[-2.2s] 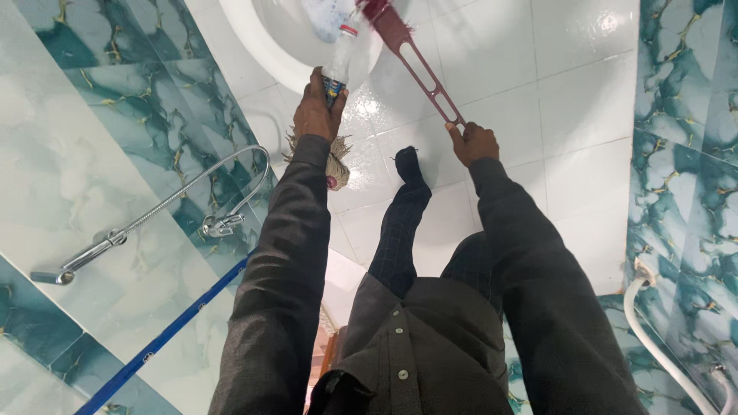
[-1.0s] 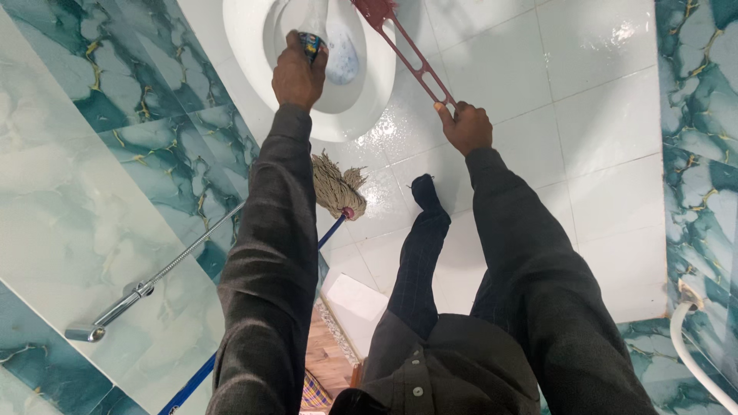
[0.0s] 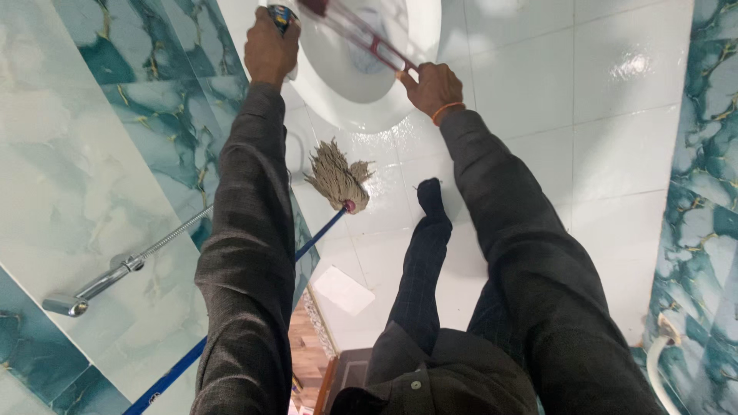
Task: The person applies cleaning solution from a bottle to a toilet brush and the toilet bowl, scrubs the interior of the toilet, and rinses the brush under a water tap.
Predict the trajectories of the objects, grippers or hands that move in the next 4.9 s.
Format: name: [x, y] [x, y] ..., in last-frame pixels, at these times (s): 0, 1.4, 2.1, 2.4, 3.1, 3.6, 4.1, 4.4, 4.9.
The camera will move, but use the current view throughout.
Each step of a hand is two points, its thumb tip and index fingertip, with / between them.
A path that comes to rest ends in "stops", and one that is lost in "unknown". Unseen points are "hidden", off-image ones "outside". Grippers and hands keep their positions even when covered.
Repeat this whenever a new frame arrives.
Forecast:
clear plastic bottle with blue label: [280, 14] [385, 268] outside outside outside outside outside outside outside
red toilet brush: [355, 31] [622, 299] outside outside outside outside outside outside outside
left hand: [298, 28]/[267, 13] [411, 283]/[377, 260] outside outside outside outside outside outside outside
right hand: [393, 76]/[415, 81] [591, 324]/[595, 343] outside outside outside outside outside outside outside

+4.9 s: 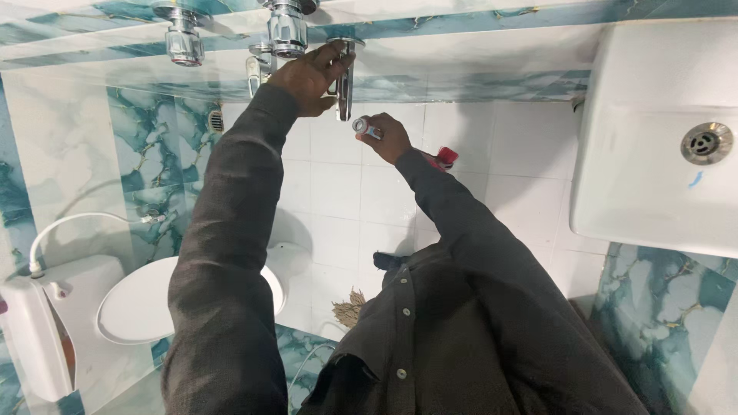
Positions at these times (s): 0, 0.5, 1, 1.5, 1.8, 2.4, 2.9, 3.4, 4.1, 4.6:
clear plastic bottle with blue label: [368, 128] [361, 130] [363, 126] [363, 128] [364, 130] [362, 128] [364, 122] [351, 150] [278, 281] [302, 261]
red toilet brush: [434, 158] [430, 162] [433, 160] [434, 161] [430, 159] [429, 161] [425, 157] [397, 181] [347, 236] [312, 275]
left hand: [327, 102]/[346, 59] [348, 101]/[348, 65] [368, 84]/[352, 58] [359, 70]/[355, 57] [358, 70]/[356, 56] [358, 70]/[357, 57] [343, 88]/[351, 58] [335, 219]/[320, 209] [277, 273]/[310, 252] [290, 261]/[324, 243]
right hand: [358, 138]/[362, 123] [352, 139]/[356, 124] [354, 136]/[359, 120] [354, 138]/[360, 124] [353, 139]/[358, 125] [352, 137]/[358, 123] [353, 131]/[359, 118] [341, 159]/[340, 144] [281, 283]/[264, 276] [294, 276]/[278, 270]

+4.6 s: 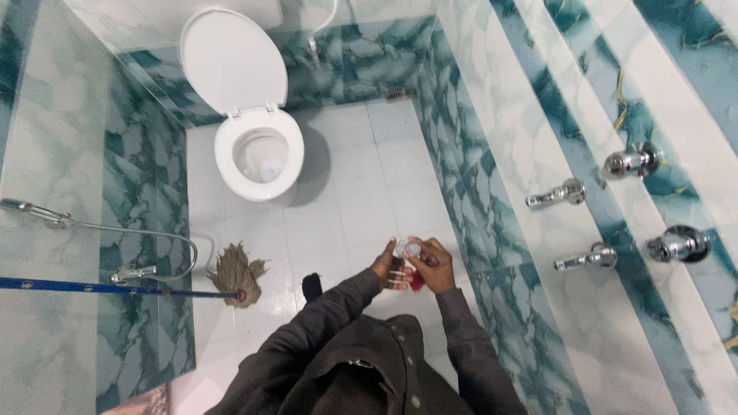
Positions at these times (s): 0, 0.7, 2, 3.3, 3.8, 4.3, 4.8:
clear plastic bottle with blue label: [406, 254] [410, 243] [391, 234] [256, 216] [257, 209] [255, 204] [249, 206]
red toilet brush: [419, 277] [435, 257] [382, 215] [291, 194] [289, 203] [298, 202] [283, 204]
left hand: [391, 237]/[407, 262] [417, 259]/[412, 238] [404, 255]/[399, 234] [268, 226]/[250, 219] [262, 220]/[247, 216] [258, 215]/[244, 212] [253, 217]/[239, 214]
right hand: [407, 257]/[410, 240] [427, 242]/[428, 226] [437, 262]/[443, 260] [311, 224]/[319, 230] [310, 232]/[317, 222] [319, 230]/[326, 222] [308, 230]/[313, 222]

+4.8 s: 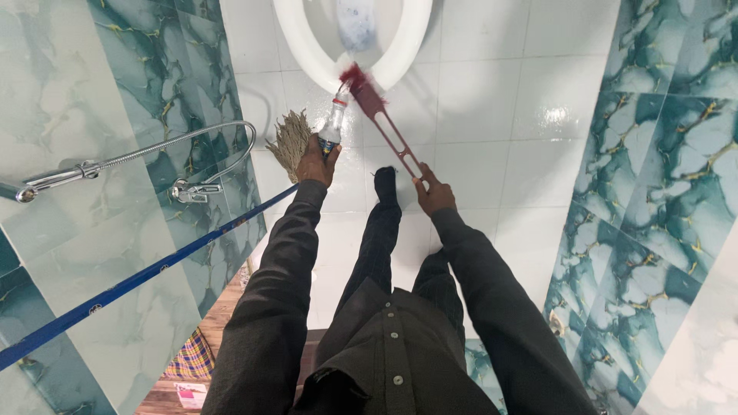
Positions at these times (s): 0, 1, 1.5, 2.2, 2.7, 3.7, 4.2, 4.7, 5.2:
clear plastic bottle with blue label: [333, 123] [291, 77] [276, 35] outside outside [326, 93] [342, 136] [348, 139] [372, 169]
red toilet brush: [383, 122] [329, 76] [315, 26] [330, 16] outside [390, 69] [429, 36] [438, 50] [437, 137]
left hand: [341, 147]/[319, 133] [304, 98]/[280, 93] [293, 62]/[273, 63] [293, 25]/[270, 31] outside [340, 111]/[325, 101] [356, 156]/[341, 142] [361, 157]/[342, 141] [390, 191]/[366, 166]
right hand: [416, 178]/[423, 160] [368, 137]/[376, 119] [352, 91]/[362, 79] [356, 87]/[367, 76] [390, 33]/[398, 29] [416, 124]/[427, 124] [453, 104]/[461, 114] [458, 116]/[466, 127] [437, 192]/[443, 196]

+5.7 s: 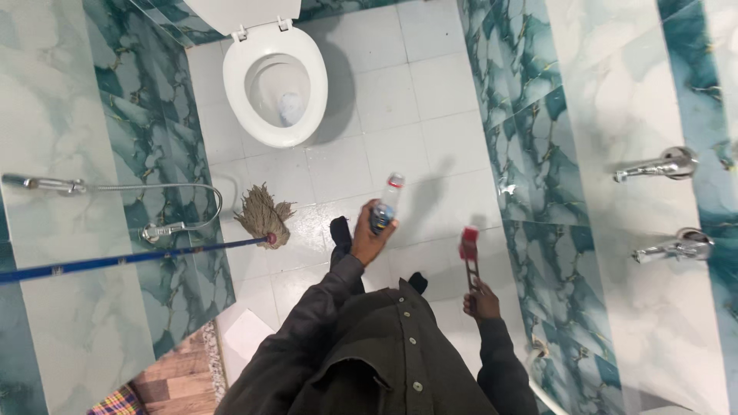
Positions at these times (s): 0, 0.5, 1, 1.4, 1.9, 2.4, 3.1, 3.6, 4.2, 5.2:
clear plastic bottle with blue label: [386, 206] [497, 283] [557, 317] [601, 330] [604, 284] [593, 257] [587, 251] stops
red toilet brush: [472, 265] [541, 357] [579, 368] [611, 372] [594, 344] [574, 314] [573, 299] stops
chrome tap lever: [662, 250] [662, 250] [662, 250] [662, 250] [662, 250] [688, 252] [695, 252] stops
left hand: [395, 223]/[377, 201] [493, 309]/[482, 273] [550, 341]/[551, 304] [584, 344]/[595, 310] [663, 246]/[675, 228] [684, 264]/[663, 249] [691, 267]/[670, 255] [685, 264]/[664, 252] stops
right hand: [472, 285]/[472, 273] [557, 349]/[550, 337] [586, 357]/[593, 349] [615, 339]/[633, 327] [602, 278]/[608, 278] [590, 255]/[596, 250] [580, 249]/[586, 245] stops

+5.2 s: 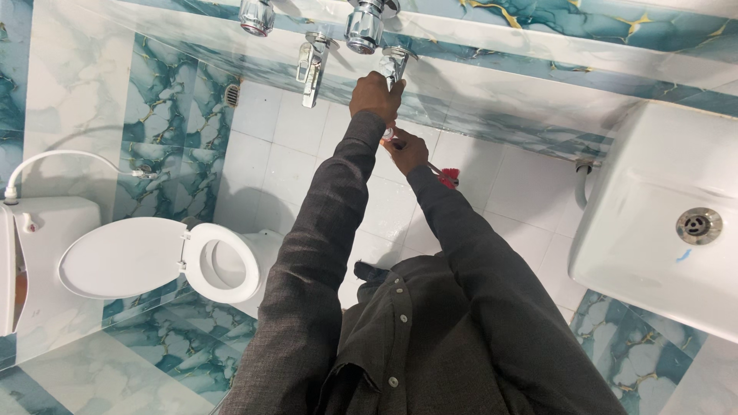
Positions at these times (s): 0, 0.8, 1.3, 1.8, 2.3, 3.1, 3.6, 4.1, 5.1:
clear plastic bottle with blue label: [390, 136] [390, 137] [389, 136] [392, 131] [381, 151] [230, 264] [202, 302] [188, 302] [190, 305]
red toilet brush: [437, 171] [436, 172] [436, 174] [443, 176] [440, 179] [239, 259] [161, 291] [165, 314] [184, 315]
left hand: [403, 80]/[387, 94] [402, 81]/[385, 97] [402, 80]/[386, 96] [391, 87]/[371, 87] [357, 188]/[351, 177] [253, 259]/[239, 253] [218, 302]/[209, 298] [205, 304]/[198, 298] [208, 311]/[206, 305]
right hand: [384, 143]/[390, 129] [383, 144]/[391, 129] [383, 145]/[390, 130] [384, 140]/[392, 126] [375, 158]/[383, 143] [220, 272]/[209, 256] [134, 252]/[147, 246] [172, 283]/[181, 285] [223, 308]/[213, 296]

